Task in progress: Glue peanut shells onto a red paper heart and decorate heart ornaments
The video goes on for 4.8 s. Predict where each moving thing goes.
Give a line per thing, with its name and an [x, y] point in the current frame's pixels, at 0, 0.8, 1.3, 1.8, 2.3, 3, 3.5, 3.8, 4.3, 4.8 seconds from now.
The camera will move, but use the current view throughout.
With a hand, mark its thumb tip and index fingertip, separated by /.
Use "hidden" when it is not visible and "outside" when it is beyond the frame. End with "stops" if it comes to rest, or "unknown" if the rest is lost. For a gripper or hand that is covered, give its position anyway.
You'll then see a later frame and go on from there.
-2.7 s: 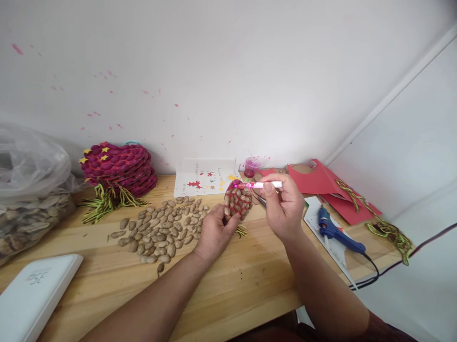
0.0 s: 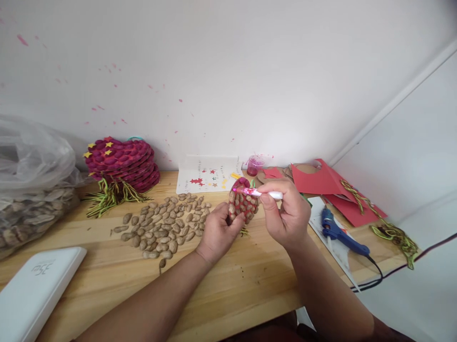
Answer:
left hand: [241, 214]/[234, 222] [249, 214]/[239, 223] stops

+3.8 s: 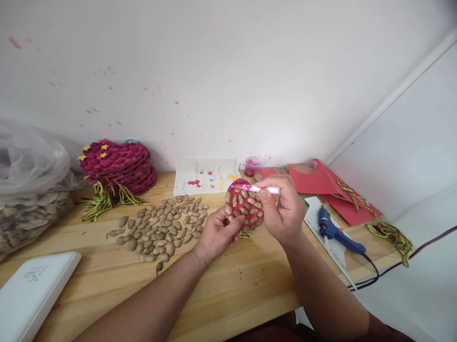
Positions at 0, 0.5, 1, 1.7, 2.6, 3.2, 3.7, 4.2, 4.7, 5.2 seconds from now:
right hand: [263, 190]/[259, 187] [259, 191]/[255, 188] [259, 191]/[254, 189] [260, 190]/[256, 187] [260, 190]/[255, 187] [259, 190]/[254, 187] [257, 190]/[252, 189] [257, 190]/[252, 188] [253, 192]/[249, 191] [257, 189]/[252, 186]

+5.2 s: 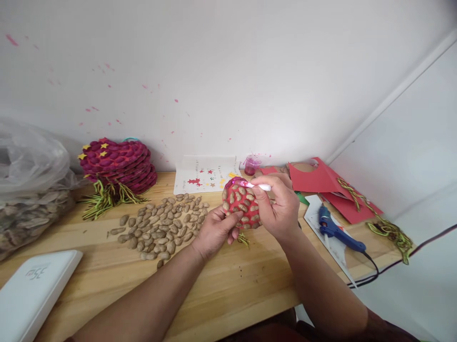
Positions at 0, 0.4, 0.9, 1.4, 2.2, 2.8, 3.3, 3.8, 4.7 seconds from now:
red paper heart covered with peanut shells: [241, 203] [240, 202] [238, 202] [240, 202] [239, 202] [239, 202] [233, 194] stops
white paintbrush with pink tip: [252, 185] [249, 188] [247, 192] [250, 189] [249, 189] [250, 188] [276, 165] [258, 156] [257, 154]
left hand: [246, 211]/[238, 217] [245, 210]/[237, 217] [243, 210]/[237, 216] [244, 210]/[237, 216] [244, 210]/[237, 216] [244, 210]/[237, 216] [239, 203]/[231, 211] stops
right hand: [257, 187]/[251, 184] [253, 190]/[248, 188] [249, 193]/[244, 191] [253, 191]/[248, 189] [254, 189]/[248, 187] [254, 188]/[249, 186] [282, 162]/[278, 161] [256, 152]/[258, 157] [255, 151]/[256, 155]

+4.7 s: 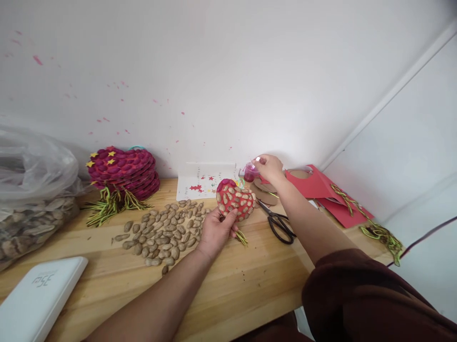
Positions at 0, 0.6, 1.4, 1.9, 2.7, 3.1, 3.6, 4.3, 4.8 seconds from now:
white paintbrush with pink tip: [255, 162] [268, 173] [264, 190] [264, 188] [261, 192] [264, 189] [263, 189] [254, 195] [256, 192]
right hand: [253, 160]/[254, 163] [279, 162]/[272, 167] [271, 187]/[267, 186] [271, 187]/[267, 185] [267, 191]/[263, 189] [270, 188]/[266, 185] [268, 190]/[265, 186] [260, 195]/[256, 193] [260, 193]/[257, 191]

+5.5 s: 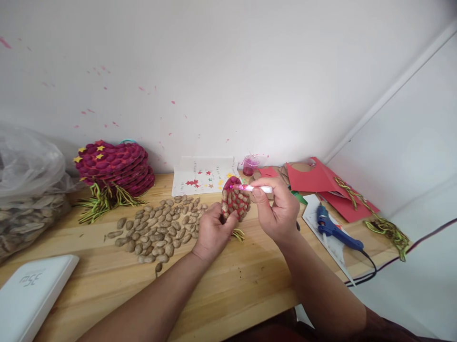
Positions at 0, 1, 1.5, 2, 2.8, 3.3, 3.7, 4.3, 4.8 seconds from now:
right hand: [257, 189]/[253, 187] [249, 193]/[244, 192] [247, 194]/[242, 193] [249, 191]/[245, 190] [248, 191]/[245, 191] [248, 191]/[243, 191] [254, 187]/[249, 187] stops

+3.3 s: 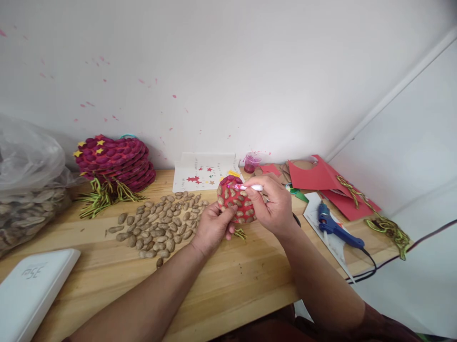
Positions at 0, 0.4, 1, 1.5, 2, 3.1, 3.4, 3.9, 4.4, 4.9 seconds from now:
white paintbrush with pink tip: [248, 187] [253, 183] [255, 182] [254, 182] [252, 184] [254, 182] [257, 180] [254, 182] stops
right hand: [250, 188]/[245, 188] [257, 184]/[252, 183] [259, 180]/[255, 179] [257, 182]/[253, 181] [256, 183]/[251, 182] [258, 182]/[254, 181] [260, 179]/[257, 178] [259, 180]/[255, 180] stops

